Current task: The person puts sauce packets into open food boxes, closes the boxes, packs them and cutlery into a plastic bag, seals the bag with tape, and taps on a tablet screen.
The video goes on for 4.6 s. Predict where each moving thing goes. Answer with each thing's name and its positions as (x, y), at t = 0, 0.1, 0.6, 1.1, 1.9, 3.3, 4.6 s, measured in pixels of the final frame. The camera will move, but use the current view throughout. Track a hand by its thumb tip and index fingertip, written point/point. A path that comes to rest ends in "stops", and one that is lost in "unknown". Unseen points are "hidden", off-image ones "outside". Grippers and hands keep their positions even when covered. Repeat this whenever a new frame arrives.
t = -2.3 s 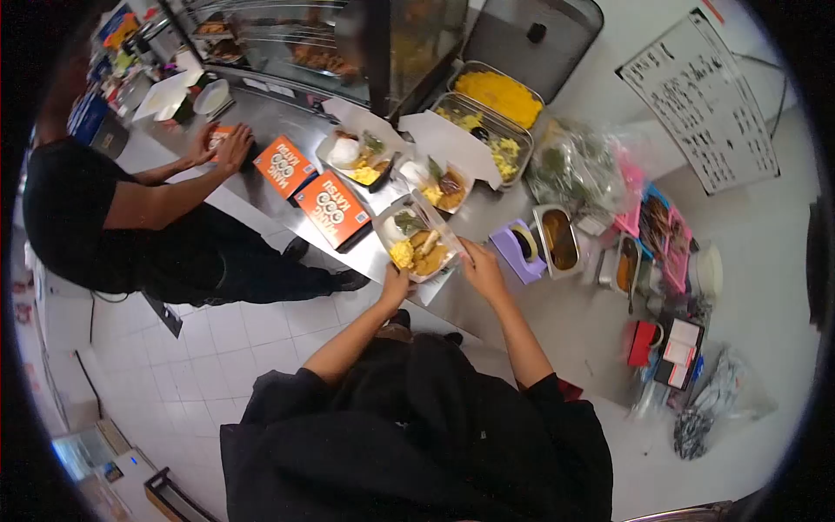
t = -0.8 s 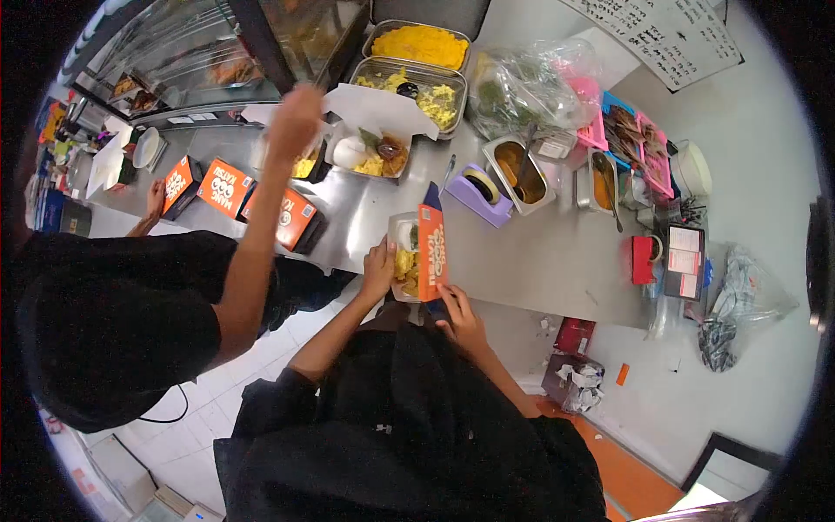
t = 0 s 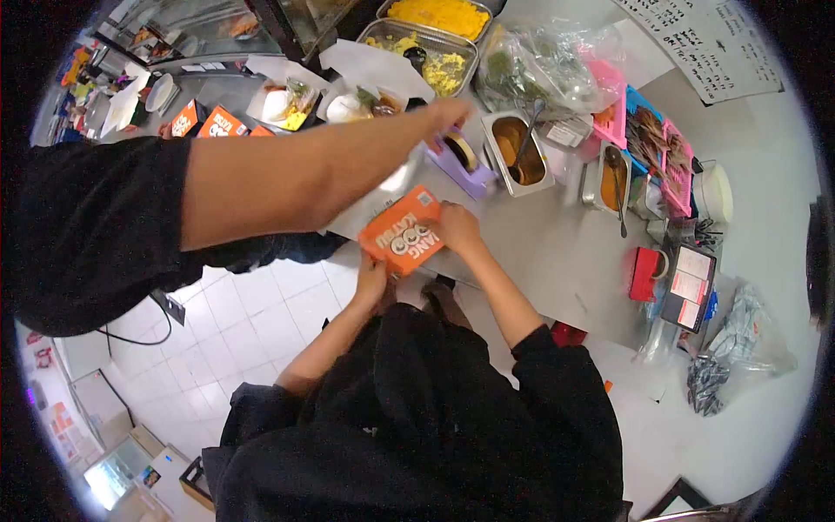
orange Mang Katsu food box: (404, 231) (438, 233) (499, 236) (537, 232) (585, 276) (513, 220) (657, 294)
white paper receipt: hidden hidden (425, 203) (425, 203) hidden (444, 242) (681, 302)
left hand: (383, 251)/(374, 239) (388, 249)/(384, 245) (405, 249)/(403, 247) (418, 222)/(412, 211) (469, 239)/(467, 222) (427, 239)/(412, 221) (671, 329)/(684, 278)
right hand: (419, 223)/(443, 210) (448, 233)/(463, 233) (490, 246)/(495, 236) (474, 221)/(479, 220) (653, 291)/(647, 292) (489, 265)/(512, 257) (651, 308)/(646, 308)

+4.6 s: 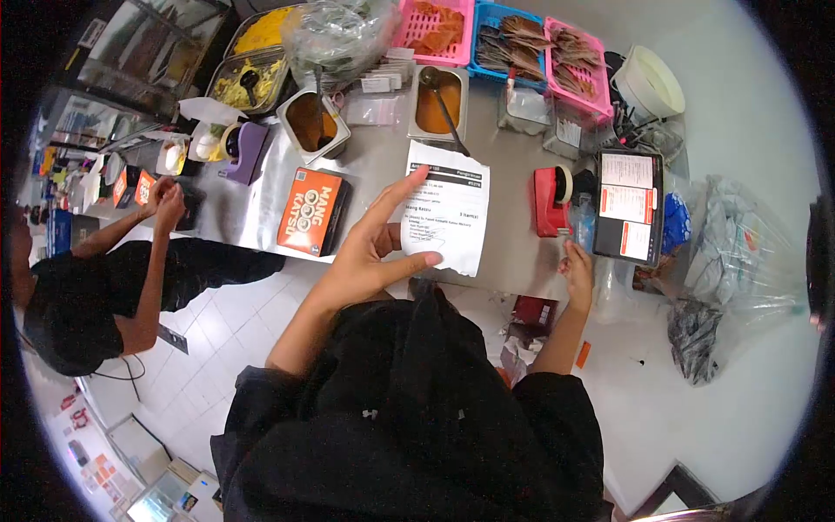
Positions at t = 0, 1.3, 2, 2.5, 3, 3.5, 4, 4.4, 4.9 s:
orange Mang Katsu food box: (312, 211) (305, 211) (434, 216) (433, 215) (438, 223) (434, 211) stops
white paper receipt: (445, 209) (323, 210) (432, 211) (440, 212) (441, 215) hidden hidden hidden hidden
clear plastic carrier bag: hidden hidden hidden hidden hidden (627, 311) (613, 312) (616, 319) (616, 419)
left hand: (436, 259)/(427, 170) (308, 230)/(305, 200) (433, 244)/(417, 202) (437, 246)/(422, 206) (441, 225)/(440, 199) (587, 320)/(592, 312) (603, 309)/(601, 299) (604, 321)/(611, 308) (587, 328)/(604, 318)
right hand: (569, 243)/(564, 245) (348, 175)/(367, 166) (574, 229)/(567, 229) (470, 249)/(465, 255) (530, 293)/(528, 292) (625, 317)/(623, 313) (612, 311)/(611, 311) (619, 328)/(617, 325) (631, 484)/(627, 478)

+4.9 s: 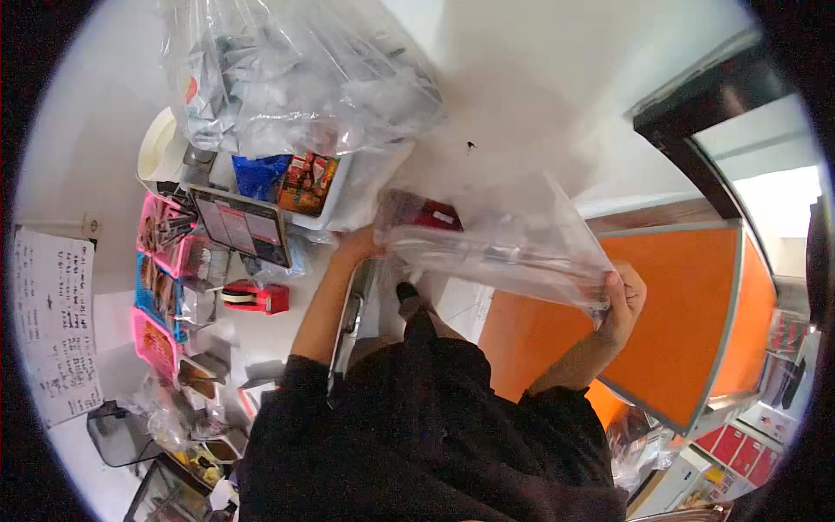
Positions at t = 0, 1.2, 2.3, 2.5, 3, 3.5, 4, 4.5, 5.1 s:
clear plastic carrier bag: (502, 248) (335, 381) (299, 405) (275, 426) (296, 361) (294, 332) (283, 352) (318, 332) (234, 404)
bunch of wrapped black plastic cutlery: hidden hidden hidden hidden hidden hidden hidden outside (70, 126)
left hand: (388, 253)/(386, 221) (302, 425)/(312, 413) (317, 413)/(314, 406) (274, 452)/(283, 447) (288, 397)/(283, 383) (279, 368)/(273, 371) (278, 382)/(279, 375) (281, 360)/(279, 359) (237, 392)/(237, 344)
right hand: (611, 273)/(598, 271) (386, 225)/(389, 209) (286, 371)/(288, 357) (330, 394)/(324, 387) (189, 121)/(193, 94) outside (375, 78)/(380, 63) outside (86, 202)/(103, 163)

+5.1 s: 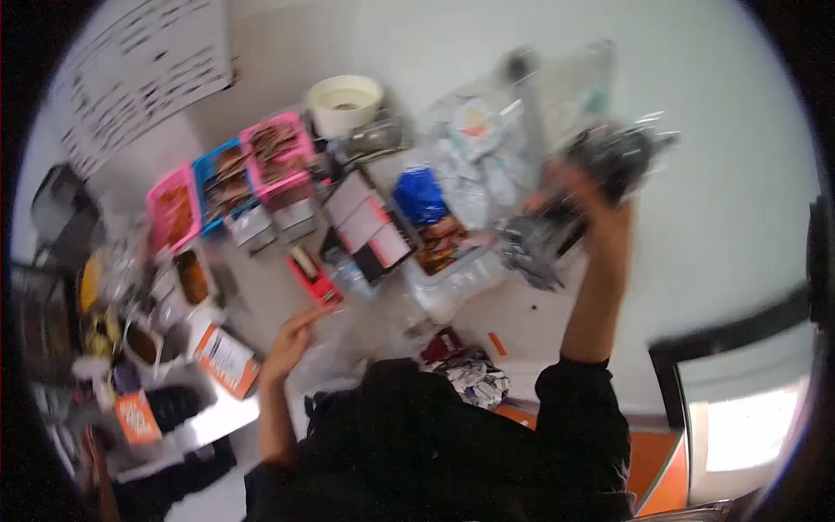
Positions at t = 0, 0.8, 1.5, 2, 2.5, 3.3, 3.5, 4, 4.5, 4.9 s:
clear plastic carrier bag: (346, 352) (346, 352) (346, 352) hidden hidden (273, 397) (261, 395) (250, 390) (249, 358) (261, 362)
bunch of wrapped black plastic cutlery: (603, 167) (326, 279) (336, 292) (361, 290) (383, 304) (319, 360) (308, 364) (282, 358) (253, 321) (257, 326)
left hand: (304, 337)/(323, 303) (282, 299)/(293, 297) (316, 299)/(317, 295) (354, 305)/(354, 299) (388, 325)/(388, 319) (196, 405)/(184, 395) (197, 427)/(189, 420) (209, 415)/(185, 403) (285, 421)/(282, 413) (328, 395)/(320, 381)
right hand: (554, 178)/(553, 170) (339, 268)/(337, 255) (348, 272)/(347, 266) (379, 268)/(355, 280) (368, 320)/(364, 298) (329, 358)/(325, 353) (317, 361)/(310, 356) (292, 352)/(288, 348) (271, 321)/(269, 314) (267, 316)/(260, 308)

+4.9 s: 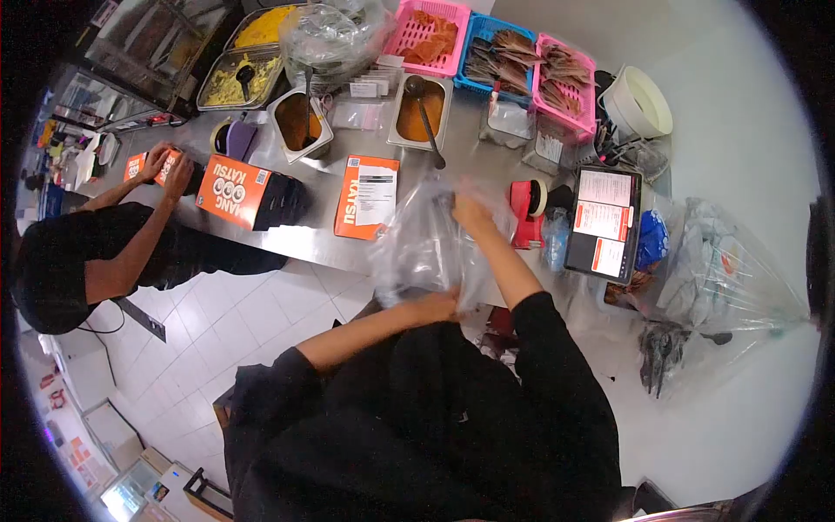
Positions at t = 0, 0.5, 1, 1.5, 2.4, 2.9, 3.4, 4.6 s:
clear plastic carrier bag: (433, 245) (443, 247) (442, 240) (450, 229) (419, 203) (419, 203) (419, 203) (438, 243)
bunch of wrapped black plastic cutlery: (446, 206) (464, 194) (451, 194) (450, 199) (451, 185) (451, 185) hidden hidden
tall stack of orange food boxes: (249, 194) (249, 194) (249, 194) (249, 194) (247, 195) (243, 204) (400, 247) (485, 214)
left hand: (461, 319)/(458, 298) (410, 310)/(430, 287) (443, 322)/(452, 307) (420, 260)/(434, 233) (218, 202)/(231, 197) (208, 203)/(233, 194) (354, 244)/(354, 208) (459, 294)/(451, 288)
right hand: (459, 204)/(457, 191) (487, 202)/(486, 193) (463, 186)/(462, 176) (459, 209)/(476, 188) (290, 179)/(290, 187) (259, 173)/(252, 188) (446, 252)/(426, 239) (500, 276)/(509, 266)

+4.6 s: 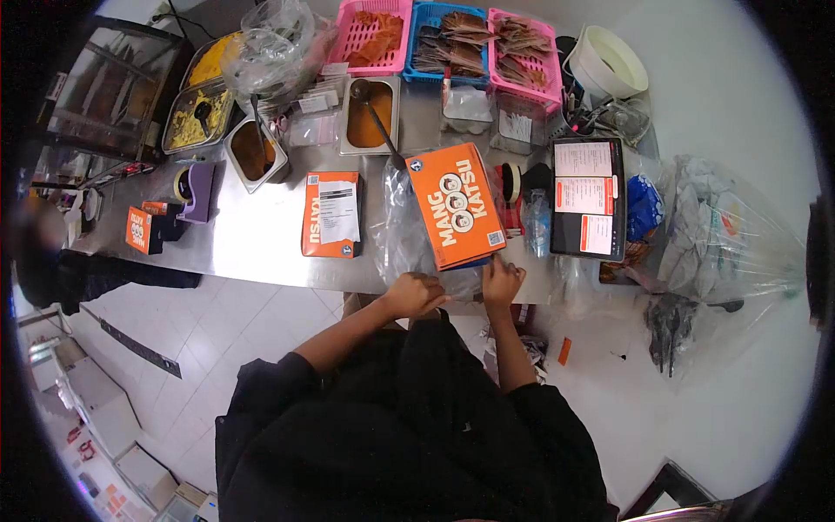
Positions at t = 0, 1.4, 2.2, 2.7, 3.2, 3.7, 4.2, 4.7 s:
clear plastic carrier bag: (411, 248) (406, 251) (401, 240) (395, 227) (367, 212) stops
short stack of orange food boxes: (151, 227) (151, 227) (151, 227) (151, 227) (151, 227) (150, 227) (166, 280) (348, 296)
left hand: (440, 297)/(432, 292) (429, 258)/(418, 218) (447, 269)/(427, 229) (393, 268)/(401, 226) (220, 227)/(206, 220) (128, 235)/(140, 224) (143, 286)/(154, 274) (277, 264)/(289, 254)
right hand: (483, 270)/(492, 259) (475, 266)/(488, 252) (481, 255)/(491, 254) (414, 241)/(421, 216) (308, 243)/(300, 234) (130, 209)/(151, 202) (150, 271)/(169, 256) (328, 327)/(362, 275)

